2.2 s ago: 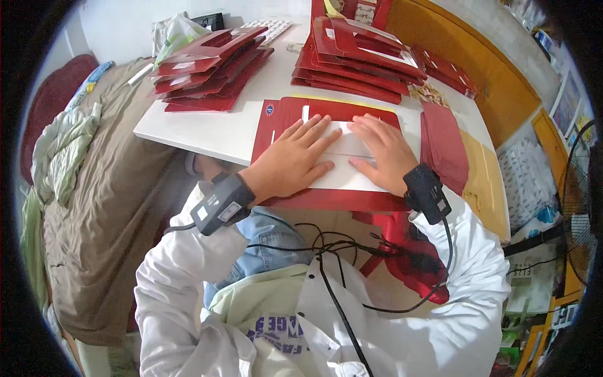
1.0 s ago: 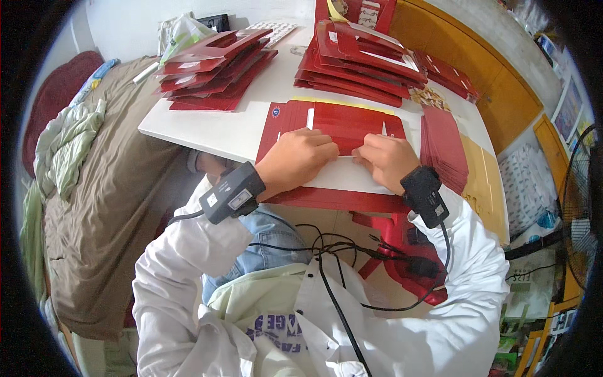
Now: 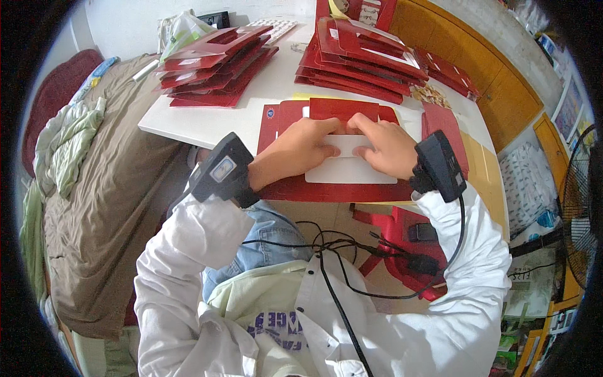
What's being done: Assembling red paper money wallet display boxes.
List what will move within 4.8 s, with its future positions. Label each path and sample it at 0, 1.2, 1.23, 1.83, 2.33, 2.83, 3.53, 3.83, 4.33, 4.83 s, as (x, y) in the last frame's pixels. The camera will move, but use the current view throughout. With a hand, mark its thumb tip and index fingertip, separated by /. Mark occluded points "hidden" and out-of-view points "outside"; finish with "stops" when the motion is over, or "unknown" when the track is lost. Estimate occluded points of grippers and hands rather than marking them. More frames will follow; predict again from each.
red cardboard display box: (337, 146) (336, 135) (336, 136) (337, 137) (334, 135) (336, 136) (338, 139) (335, 140) (337, 138) (339, 120)
left hand: (337, 153)/(339, 136) (324, 164)/(332, 148) (323, 165)/(332, 149) (326, 167)/(331, 146) (325, 171)/(324, 144) (323, 175)/(306, 149) (325, 176)/(323, 163) (327, 191)/(326, 162) (324, 190)/(329, 163) (319, 179)/(333, 154)
right hand: (357, 151)/(353, 129) (353, 166)/(348, 144) (352, 167)/(348, 146) (354, 171)/(360, 145) (356, 170)/(371, 142) (361, 169)/(381, 145) (373, 185)/(371, 159) (374, 189)/(377, 163) (366, 192)/(363, 168) (371, 186)/(360, 159)

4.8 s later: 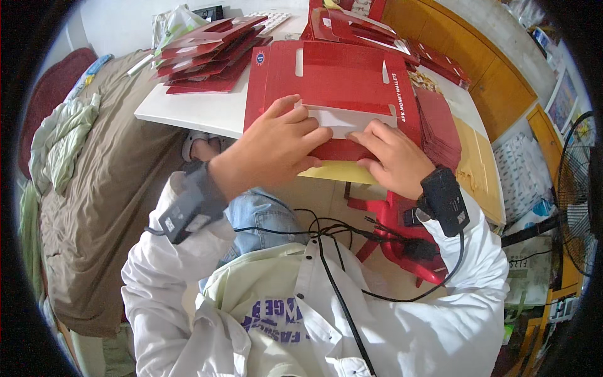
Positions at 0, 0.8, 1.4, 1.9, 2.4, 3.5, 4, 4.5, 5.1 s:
red cardboard display box: (332, 99) (337, 101) (336, 97) (319, 95) (314, 100) (317, 103) (321, 100) (322, 99) (327, 100)
left hand: (313, 156)/(327, 130) (298, 162)/(311, 133) (292, 160)/(309, 133) (319, 158)/(327, 134) (314, 159)/(319, 143) (286, 155)/(289, 127) (285, 143)/(290, 128) (273, 147)/(281, 129) (289, 140)/(298, 122)
right hand: (364, 164)/(353, 137) (366, 161)/(360, 134) (366, 155)/(357, 131) (349, 155)/(341, 129) (339, 157)/(332, 139) (376, 142)/(365, 129) (346, 143)/(342, 126) (333, 137)/(326, 129) (349, 141)/(348, 131)

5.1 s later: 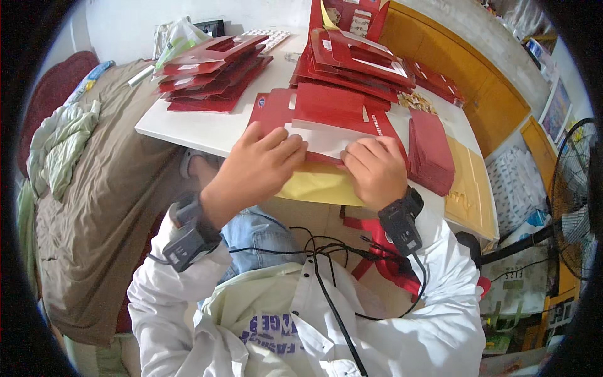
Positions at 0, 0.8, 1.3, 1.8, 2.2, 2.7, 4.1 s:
red cardboard display box: (326, 126) (302, 129) (304, 127) (330, 131) (341, 133) (329, 136) (330, 154)
left hand: (289, 165)/(298, 148) (300, 175)/(306, 160) (294, 177)/(295, 166) (303, 179)/(307, 165) (309, 186)/(314, 171) (313, 187)/(322, 172) (273, 203)/(281, 189)
right hand: (346, 166)/(346, 157) (374, 176)/(366, 160) (364, 177)/(357, 166) (357, 177)/(353, 166) (342, 179)/(336, 166) (360, 184)/(356, 171) (402, 189)/(407, 186)

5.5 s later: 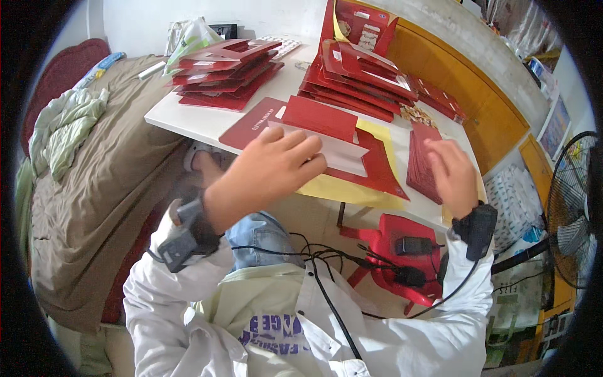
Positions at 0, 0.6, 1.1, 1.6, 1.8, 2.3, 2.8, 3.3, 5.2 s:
red cardboard display box: (316, 143) (327, 153) (323, 152) (317, 141) (317, 140) (309, 139) (303, 140) (308, 128) (324, 132)
left hand: (305, 176)/(315, 161) (325, 203)/(335, 184) (322, 199)/(332, 185) (319, 178)/(330, 160) (318, 176)/(331, 158) (317, 180)/(322, 161) (314, 174)/(316, 161) (318, 177)/(327, 160) (293, 178)/(302, 165)
right hand: (435, 155)/(433, 142) (354, 212)/(354, 190) (356, 203)/(353, 183) (359, 189)/(355, 181) (356, 188)/(356, 182) (350, 180)/(348, 168) (346, 184)/(342, 175) (351, 173)/(351, 166) (349, 172)/(349, 163)

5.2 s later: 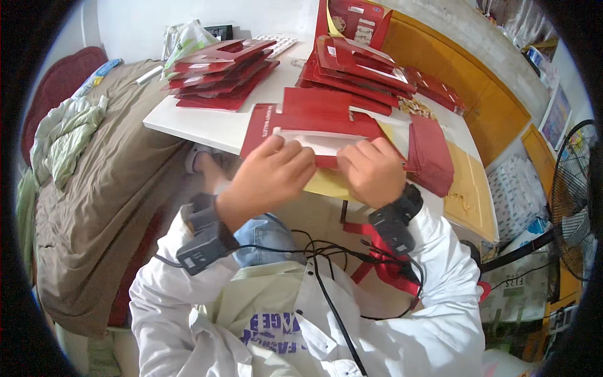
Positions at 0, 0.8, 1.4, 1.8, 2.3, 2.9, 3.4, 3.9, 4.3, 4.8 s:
red cardboard display box: (320, 127) (293, 126) (315, 131) (326, 130) (323, 143) (318, 141) (326, 131) (346, 85) (344, 87) (341, 92)
left hand: (292, 175)/(300, 161) (298, 174)/(304, 159) (303, 176)/(311, 161) (296, 180)/(299, 165) (277, 195)/(286, 131) (272, 169)/(283, 155) (285, 138)/(294, 128) (226, 47)/(214, 10) (236, 40)/(228, 14) (224, 42)/(243, 33)
right hand: (347, 166)/(347, 157) (351, 173)/(346, 150) (340, 165)/(337, 151) (328, 167)/(321, 149) (344, 174)/(325, 149) (354, 183)/(340, 154) (351, 164)/(353, 132) (454, 73)/(498, 61) (436, 66)/(475, 61) (442, 55)/(466, 53)

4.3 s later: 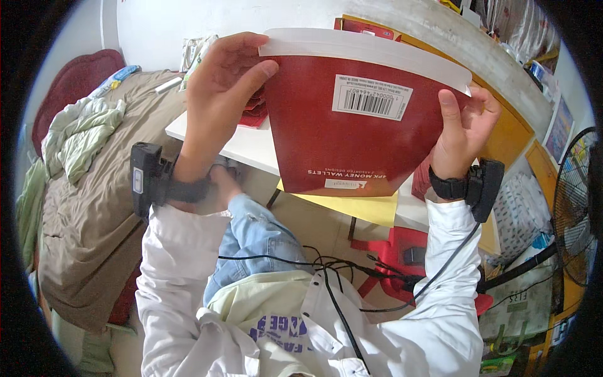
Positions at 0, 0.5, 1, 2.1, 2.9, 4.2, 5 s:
red cardboard display box: (358, 113) (355, 117) (361, 119) (361, 139) (331, 154) (369, 83) (397, 87)
yellow paper sheet: (353, 205) (353, 205) (353, 205) (353, 205) (353, 205) (335, 202) (342, 161)
left hand: (268, 66)/(260, 41) (257, 67)/(274, 61) (270, 67)/(280, 50) (294, 74)/(292, 62) (346, 94)/(355, 84) (342, 226)/(351, 185) (347, 172)/(334, 156)
right hand: (436, 93)/(471, 86) (442, 83)/(463, 80) (455, 79)/(470, 81) (444, 88)/(439, 73) (370, 117)/(368, 98) (457, 67)/(491, 63) (471, 81)/(500, 74)

